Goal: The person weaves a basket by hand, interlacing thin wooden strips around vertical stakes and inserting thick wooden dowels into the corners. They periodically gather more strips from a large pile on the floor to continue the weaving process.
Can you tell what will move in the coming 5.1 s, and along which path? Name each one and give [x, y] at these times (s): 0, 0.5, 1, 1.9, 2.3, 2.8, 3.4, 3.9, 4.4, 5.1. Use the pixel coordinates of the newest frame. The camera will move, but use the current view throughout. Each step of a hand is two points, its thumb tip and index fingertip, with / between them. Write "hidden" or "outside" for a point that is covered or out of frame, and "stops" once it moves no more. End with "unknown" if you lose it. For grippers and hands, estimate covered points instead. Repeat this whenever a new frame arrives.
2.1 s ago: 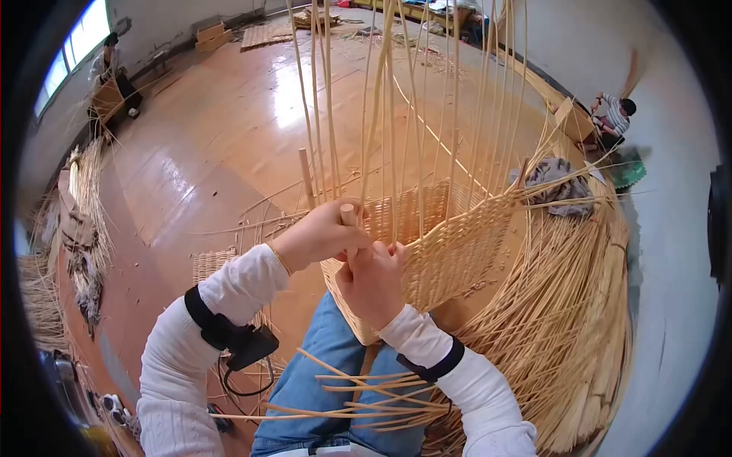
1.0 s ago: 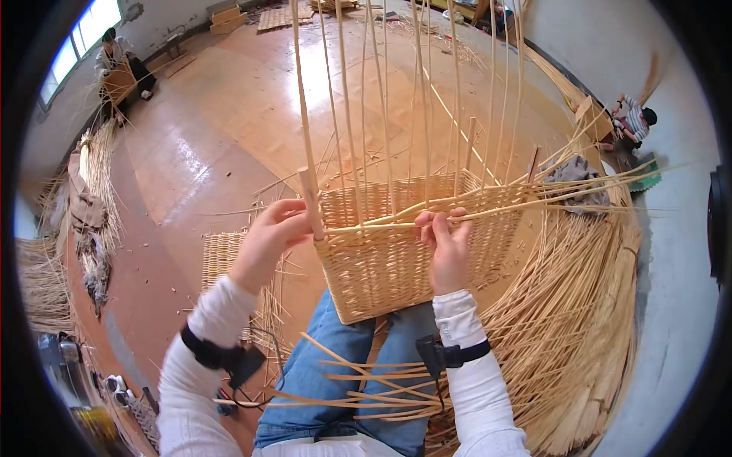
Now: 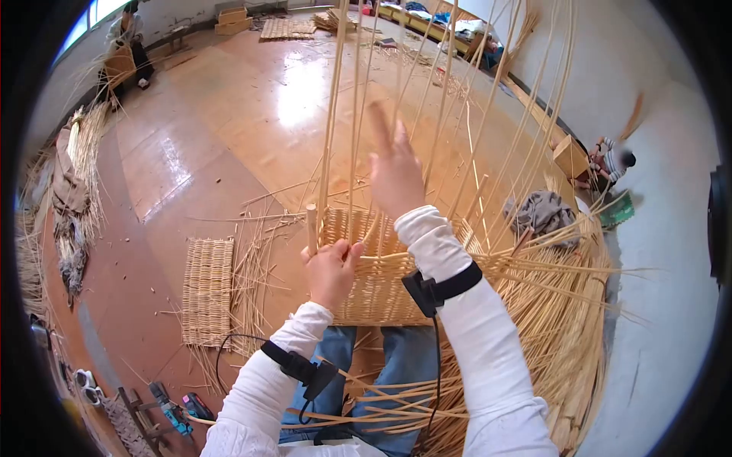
long thin wicker strip: [383, 160] [488, 257] [499, 262] [513, 263] [516, 269] [511, 207] [540, 279] [547, 287] [534, 279] [521, 265]
left hand: [359, 246]/[348, 260] [371, 243]/[347, 253] [406, 245]/[392, 246] [413, 233]/[390, 240] [433, 236]/[421, 229] [456, 240]/[440, 247] [462, 241]/[443, 244] [471, 242]/[441, 244] [465, 245]/[441, 245] [454, 203]/[451, 192]
right hand: [377, 145]/[375, 108] [478, 257]/[471, 253] [463, 258]/[458, 258] [503, 261]/[509, 251] [505, 266]/[507, 253] [496, 221]/[507, 205] [517, 260]/[502, 248] [515, 277]/[498, 274] [510, 266]/[493, 275] [491, 228]/[483, 233]

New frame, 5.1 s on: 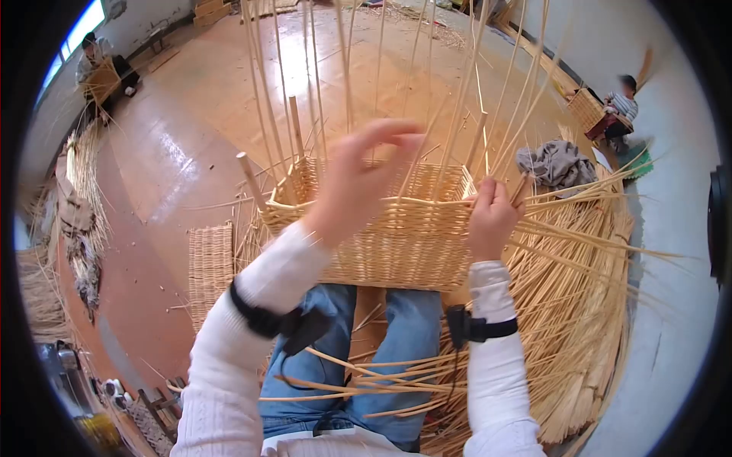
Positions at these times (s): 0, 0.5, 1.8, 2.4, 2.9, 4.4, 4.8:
rectangular wicker basket with upright stakes: [375, 225] [404, 247] [443, 241] [443, 241] [443, 241] [446, 219] [435, 214]
long thin wicker strip: hidden hidden hidden [490, 386] [482, 396] [531, 408] [526, 358]
small bunch of loose wicker strips: [417, 383] [417, 383] [450, 417] [457, 405] [447, 402] [401, 398] [401, 398]
left hand: [413, 144]/[413, 131] [373, 283]/[393, 247] [404, 381]/[413, 363] [404, 399]/[401, 397] [393, 403]/[400, 404] [529, 278]/[518, 287] [540, 266]/[520, 271]
right hand: [488, 178]/[481, 186] [501, 263]/[507, 251] [448, 385]/[453, 383] [459, 394]/[453, 394] [456, 395]/[447, 401] [511, 385]/[508, 382] [507, 311]/[509, 309]

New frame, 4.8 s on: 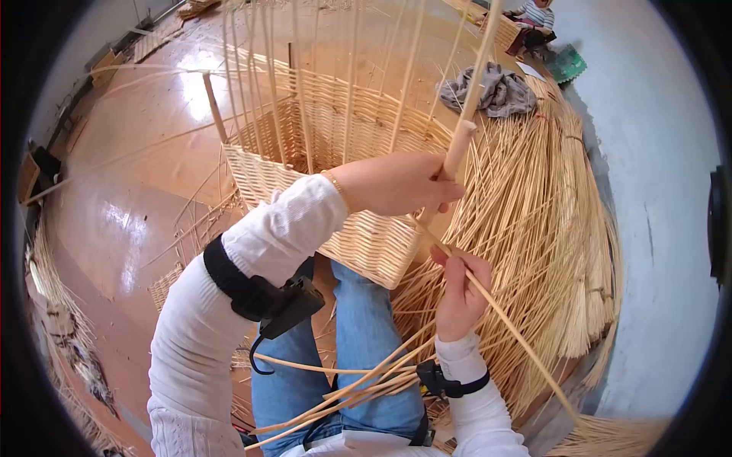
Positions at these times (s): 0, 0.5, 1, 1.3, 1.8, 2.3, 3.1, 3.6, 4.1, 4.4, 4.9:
rectangular wicker basket with upright stakes: [337, 177] [349, 175] [348, 171] [352, 169] [321, 165] [308, 182] [317, 198] [301, 211] [298, 212] [305, 210] [308, 204]
long thin wicker strip: [494, 306] [488, 287] [449, 300] [441, 316] [424, 210] [385, 199] [496, 208] [182, 89] [263, 184] [441, 210] [357, 430]
left hand: [464, 192]/[443, 206] [434, 214]/[430, 207] [407, 117]/[418, 168] [374, 141]/[414, 186] [363, 155]/[372, 173] [288, 177]/[310, 192] [281, 259]/[258, 256] [248, 258]/[228, 263] [238, 249]/[217, 251] [243, 247]/[224, 255] [226, 208]/[216, 232]
right hand: [449, 259]/[451, 254] [443, 245]/[441, 239] [394, 239]/[403, 227] [384, 250]/[393, 234] [387, 202]/[373, 213] [311, 222]/[310, 241] [347, 235]/[361, 201] [159, 71]/outside [325, 129]/[303, 118] [447, 208]/[416, 188] [275, 397]/[256, 357]

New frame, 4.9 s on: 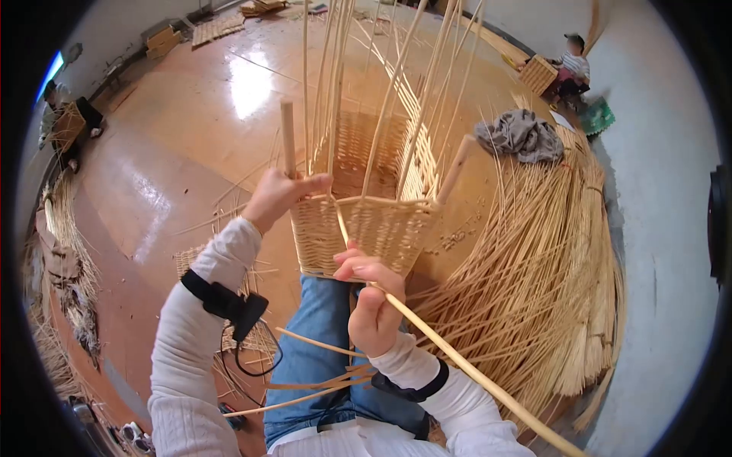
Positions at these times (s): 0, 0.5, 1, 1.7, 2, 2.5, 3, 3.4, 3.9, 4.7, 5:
rectangular wicker basket with upright stakes: [366, 200] [342, 195] [338, 197] [337, 193] [346, 197] [378, 173] [383, 167] [398, 175] [429, 210] [387, 205] [367, 201]
long thin wicker strip: [423, 328] [439, 261] [472, 185] [476, 213] [508, 202] [548, 235] [439, 163] [443, 143] [463, 180] [338, 101] [361, 101]
left hand: [327, 176]/[309, 194] [343, 185]/[329, 189] [356, 201]/[335, 198] [367, 187]/[341, 196] [359, 187]/[337, 191] [407, 208]/[398, 196] [406, 205]/[402, 192] [391, 248]/[389, 235] [350, 238]/[350, 228] [345, 218]/[332, 229] [327, 212]/[319, 222]
right hand: [367, 294]/[357, 264] [401, 241]/[385, 247] [415, 196]/[421, 185] [483, 216]/[477, 198] [482, 200]/[466, 192] [436, 199]/[429, 207] [421, 171]/[411, 185] [399, 208]/[395, 223] [378, 212]/[369, 239] [335, 128]/[334, 64] [371, 52]/[366, 45]

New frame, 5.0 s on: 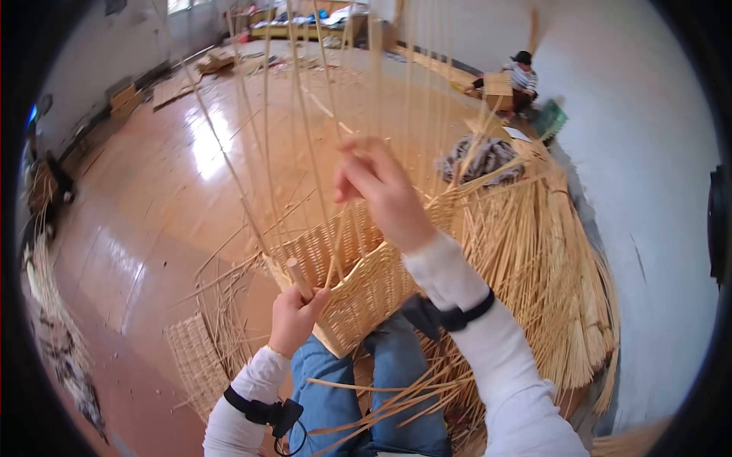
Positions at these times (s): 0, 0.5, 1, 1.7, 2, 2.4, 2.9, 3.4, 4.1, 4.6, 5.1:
rectangular wicker basket with upright stakes: [357, 274] [346, 270] [335, 274] [327, 271] [327, 271] [332, 270] [331, 271] [334, 272] [328, 274] [335, 285] [383, 265]
long thin wicker strip: [347, 200] [419, 220] [404, 224] [351, 202] [408, 249] [444, 215] [394, 142] [478, 209] hidden hidden hidden
small bunch of loose wicker strips: [423, 394] [423, 394] [423, 394] [423, 394] [423, 394] [423, 394] [423, 394] [423, 394] [456, 386] [460, 382] [465, 388]
left hand: [323, 290]/[316, 299] [289, 264]/[277, 282] [294, 270]/[287, 273] [289, 261]/[285, 272] [302, 249]/[286, 268] [347, 243]/[332, 247] [345, 236]/[332, 247] [332, 238]/[326, 234] [224, 313]/[237, 308] [352, 222]/[353, 219] [348, 339]/[342, 337]
right hand: [351, 153]/[343, 141] [394, 227]/[389, 225] [355, 250]/[349, 247] [335, 196]/[345, 173] [363, 261]/[372, 240] [405, 224]/[410, 219] [392, 166]/[390, 149] [452, 213]/[441, 211] [473, 368]/[470, 363] [478, 373]/[469, 378] [503, 384]/[497, 386]

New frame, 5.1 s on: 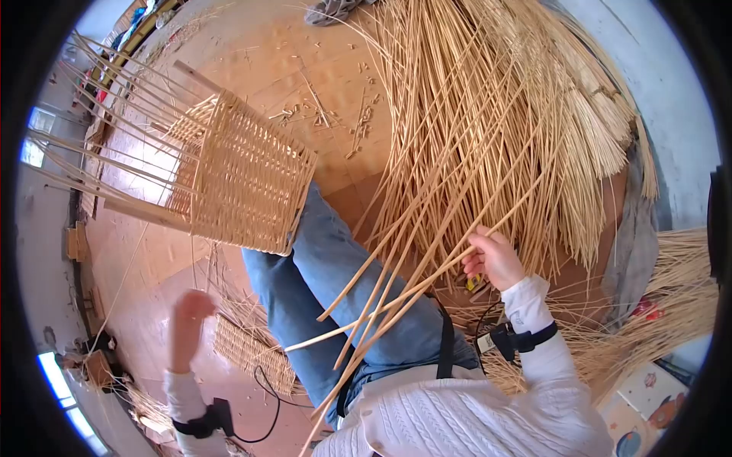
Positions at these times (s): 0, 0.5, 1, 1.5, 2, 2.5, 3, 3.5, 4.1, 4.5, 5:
small bunch of loose wicker strips: [417, 263] [406, 270] [407, 263] [414, 247] [431, 227] [431, 221] [430, 229] [430, 249] [420, 257] [420, 254] [426, 246]
left hand: [208, 303]/[209, 301] [325, 371]/[324, 345] [332, 366]/[330, 351] [340, 354]/[340, 352] [324, 329]/[332, 327] [330, 312]/[333, 321] [360, 298]/[346, 281] [345, 290]/[344, 272] [382, 330]/[385, 325] [358, 322]/[369, 321] [369, 319]/[383, 322]
right hand: [472, 237]/[466, 242] [515, 190]/[496, 183] [435, 265]/[431, 270] [374, 267]/[379, 275] [451, 199]/[436, 200] [423, 220]/[411, 216] [465, 234]/[449, 235] [455, 253]/[446, 245] [396, 324]/[386, 307] [388, 342]/[385, 339] [410, 286]/[414, 271]

